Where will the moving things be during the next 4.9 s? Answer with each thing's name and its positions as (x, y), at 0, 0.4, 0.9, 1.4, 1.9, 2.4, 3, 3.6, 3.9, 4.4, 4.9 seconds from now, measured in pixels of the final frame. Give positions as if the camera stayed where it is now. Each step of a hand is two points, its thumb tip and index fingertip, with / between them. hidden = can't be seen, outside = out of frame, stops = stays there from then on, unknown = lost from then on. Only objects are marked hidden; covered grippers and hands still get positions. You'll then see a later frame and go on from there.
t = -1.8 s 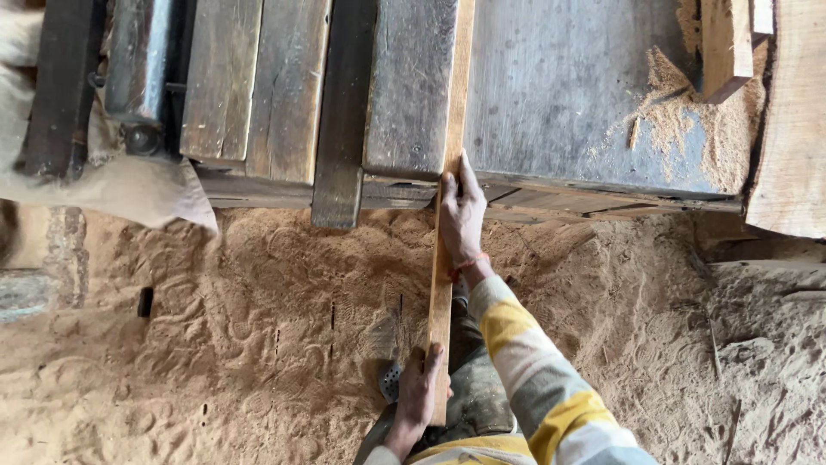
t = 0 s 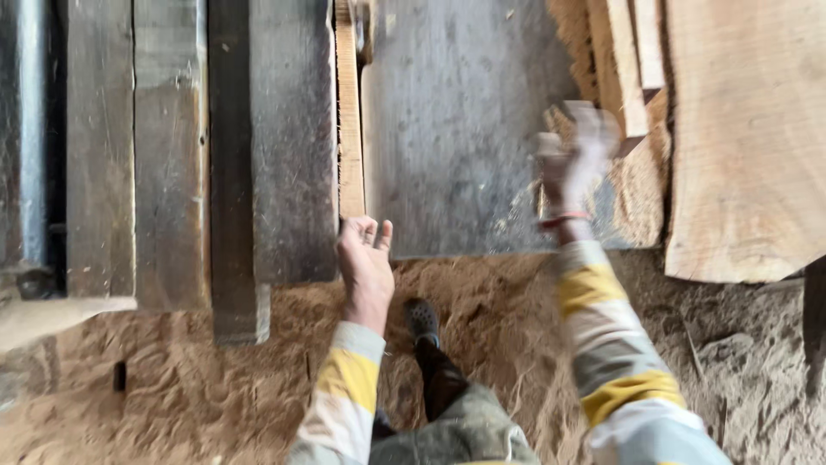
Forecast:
long wooden strip: (348, 90) (592, 108) stops
long wooden strip: (617, 65) (579, 44) (453, 177) (416, 353) (393, 451) (370, 396) (351, 324) (346, 219) (345, 176) (347, 185) (341, 165)
left hand: (359, 216)/(360, 223) (396, 193)/(400, 194) (421, 358)/(418, 344) outside outside outside outside (361, 394)/(374, 379) (354, 325)/(368, 315) (346, 347)/(344, 342) (367, 342)/(362, 308)
right hand: (551, 136)/(558, 144) (568, 140)/(582, 137) (453, 368)/(450, 343) (398, 440)/(425, 379) outside/(406, 415) outside/(390, 435) (360, 402)/(370, 368) (354, 285)/(365, 254) (355, 211)/(366, 184) (360, 249)/(366, 235) (354, 236)/(366, 207)

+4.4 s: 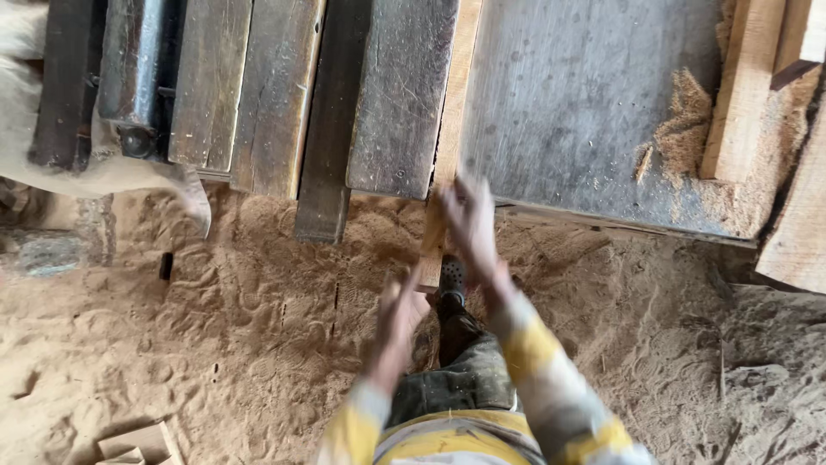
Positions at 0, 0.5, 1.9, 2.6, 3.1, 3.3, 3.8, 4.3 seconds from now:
long wooden strip: (454, 110) (459, 91) (711, 92) stops
long wooden strip: (800, 39) (800, 39) (697, 59) (535, 225) (439, 239) (439, 214) (445, 172) (455, 105)
left hand: (418, 271)/(407, 272) (445, 269)/(438, 240) (549, 220)/(529, 198) (447, 442)/(437, 416) (404, 437)/(416, 438) (404, 419)/(417, 424) (410, 365)/(424, 373) (421, 299)/(434, 296)
right hand: (444, 183)/(450, 171) (445, 166)/(462, 140) (640, 204)/(643, 212) (498, 316)/(518, 288) (420, 316)/(438, 284) (422, 298)/(440, 267) (430, 246)/(447, 219) (446, 172)/(458, 147)

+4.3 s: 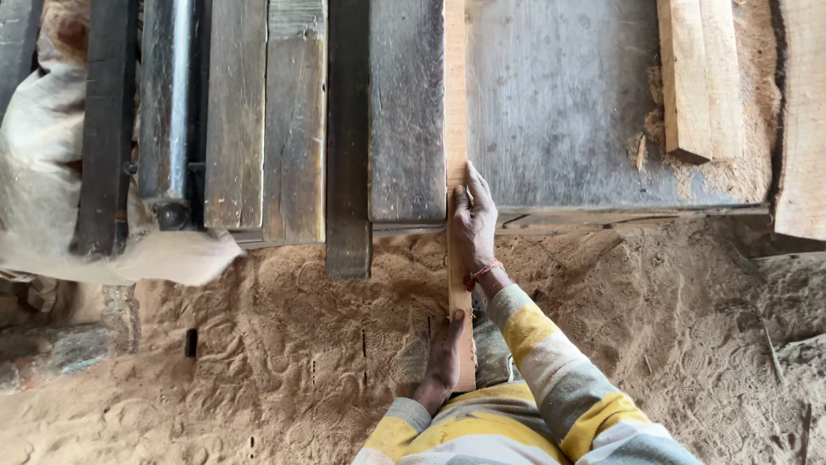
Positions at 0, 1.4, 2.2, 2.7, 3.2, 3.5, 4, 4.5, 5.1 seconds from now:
long wooden strip: (721, 78) (721, 78) (721, 78) (721, 78) (721, 78) (721, 78) (721, 78) (682, 105) (689, 84)
long wooden strip: (685, 78) (685, 78) (685, 78) (685, 78) (685, 78) (685, 78) (685, 78) (633, 101) (647, 86)
long wooden strip: (456, 129) (460, 162) (465, 89) (471, 73) (499, 25) (527, 0) outside stops
left hand: (459, 314)/(469, 312) (464, 333)/(460, 323) (460, 277)/(456, 271) (459, 242)/(456, 245) (486, 185)/(488, 179) (460, 146)/(470, 140) (543, 94)/(539, 107) (655, 233)/(628, 224) (654, 259)/(625, 231)
right hand: (461, 187)/(468, 163) (461, 265)/(472, 237) (462, 203)/(472, 179) (462, 159)/(473, 137) (462, 104)/(467, 95) (588, 90)/(571, 93) (639, 138)/(723, 79) (674, 219)/(662, 209) (641, 226)/(688, 194)

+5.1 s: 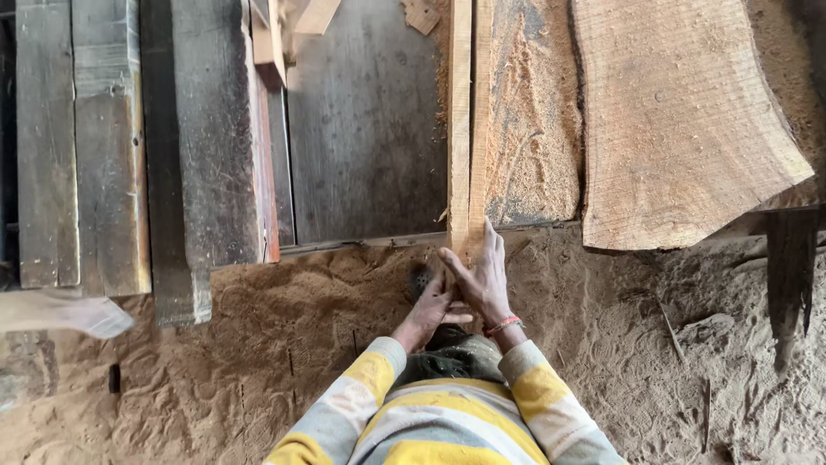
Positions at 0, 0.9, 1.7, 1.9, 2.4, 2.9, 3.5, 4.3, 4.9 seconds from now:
long wooden strip: (483, 116) (497, 130) (540, 120) (533, 126) (529, 125) (508, 169) (418, 225) outside outside
long wooden strip: (460, 116) (478, 126) (525, 125) (513, 133) (505, 131) (491, 172) (420, 211) (44, 218) (62, 179)
long wooden strip: (267, 41) (267, 41) (267, 41) (485, 108) (484, 131) (469, 174) (339, 239) outside outside
left hand: (460, 282)/(450, 254) (415, 269)/(411, 243) (495, 179)/(445, 151) (520, 212)/(474, 184) (493, 248)/(485, 217) (453, 222)/(462, 222) (305, 371)/(343, 371) outside outside
right hand: (443, 253)/(492, 218) (473, 243)/(518, 191) (540, 263)/(575, 207) (525, 286)/(561, 232) (504, 213)/(540, 159) (459, 216)/(525, 173) (385, 309)/(371, 296) outside (65, 227)/(12, 132)

